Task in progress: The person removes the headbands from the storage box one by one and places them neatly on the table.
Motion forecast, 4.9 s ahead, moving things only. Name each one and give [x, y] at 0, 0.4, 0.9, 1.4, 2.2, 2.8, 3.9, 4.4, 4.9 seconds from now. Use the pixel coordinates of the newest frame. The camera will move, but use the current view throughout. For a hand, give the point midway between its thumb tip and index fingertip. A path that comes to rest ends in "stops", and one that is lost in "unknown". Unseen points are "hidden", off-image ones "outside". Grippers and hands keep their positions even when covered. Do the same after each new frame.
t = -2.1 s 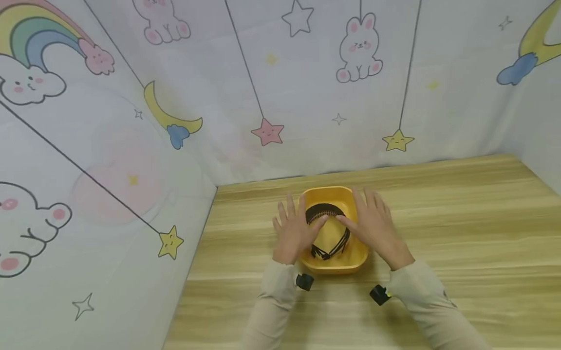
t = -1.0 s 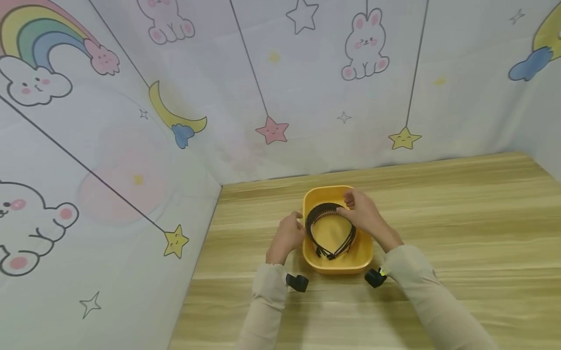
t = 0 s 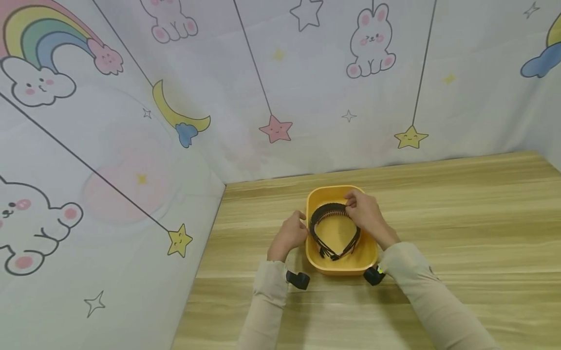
thin black headband: [335, 224] [335, 218] [339, 205] [350, 191] [368, 181] [377, 177] [381, 191] stops
right hand: [340, 202] [341, 196] [347, 185] [357, 173] [375, 167] [385, 165] [389, 177] [391, 175] [388, 170]

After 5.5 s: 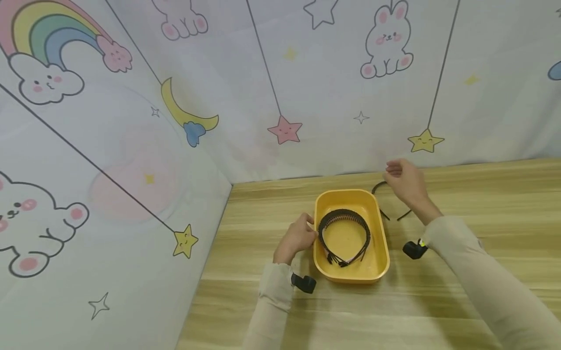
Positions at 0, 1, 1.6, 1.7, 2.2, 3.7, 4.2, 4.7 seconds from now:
thin black headband: [345, 232] [345, 232] [344, 232] [344, 232] [346, 228] [392, 190] [420, 193] [441, 199]
right hand: [379, 169] [343, 205] [345, 208] [344, 208] [345, 204] [397, 170] [425, 173] [448, 180]

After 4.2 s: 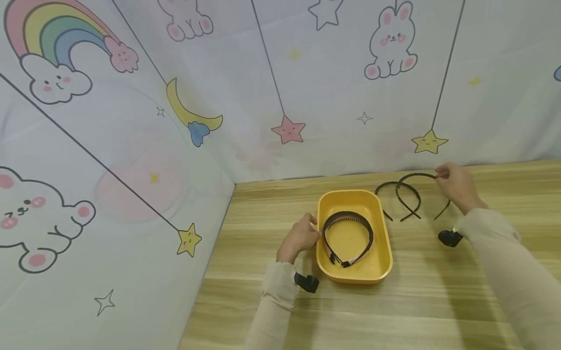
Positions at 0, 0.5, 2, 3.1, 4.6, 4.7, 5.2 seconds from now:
thin black headband: [423, 194] [445, 200] [449, 205] stops
right hand: [429, 174] [451, 181] [454, 177] [381, 193] [347, 209] stops

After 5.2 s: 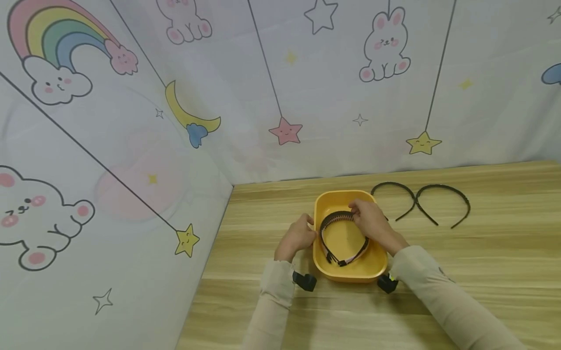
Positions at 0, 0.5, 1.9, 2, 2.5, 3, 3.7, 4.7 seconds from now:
thin black headband: [344, 234] [345, 232] [364, 221] [367, 220] [382, 221] [396, 226] [411, 230] [408, 248]
right hand: [346, 210] [345, 208] [366, 195] [369, 195] [385, 197] [397, 201] [413, 207] [412, 225]

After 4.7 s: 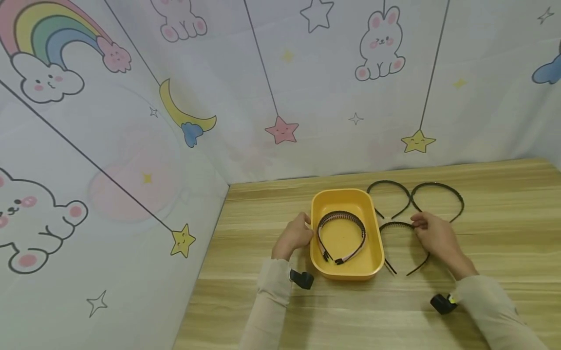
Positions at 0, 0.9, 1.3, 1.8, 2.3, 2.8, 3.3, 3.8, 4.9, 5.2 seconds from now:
thin black toothed headband: [342, 234] [342, 234] [342, 234] [342, 234] [342, 234] [342, 234] [342, 234] [342, 235] [345, 228] [351, 226]
right hand: [408, 222] [404, 223] [403, 222] [396, 206] [371, 198] [351, 202] [341, 207] [343, 209] [347, 201] [352, 200]

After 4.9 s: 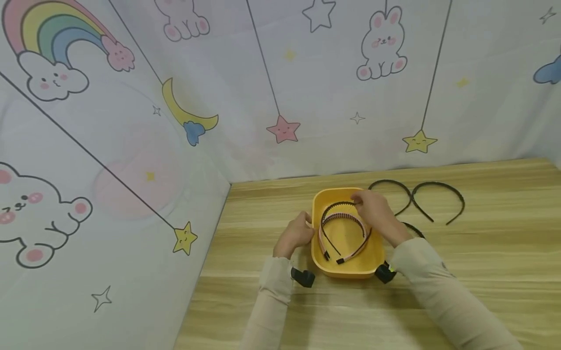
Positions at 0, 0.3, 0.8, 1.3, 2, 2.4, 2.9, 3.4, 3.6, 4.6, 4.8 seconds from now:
thin black toothed headband: [346, 227] [352, 225] [360, 224] [375, 221] [396, 220] [408, 224] [423, 230] [442, 235] [447, 237] [462, 250] [461, 251]
right hand: [348, 199] [353, 199] [362, 198] [376, 194] [397, 195] [408, 200] [425, 205] [443, 211] [448, 213] [466, 226] [465, 227]

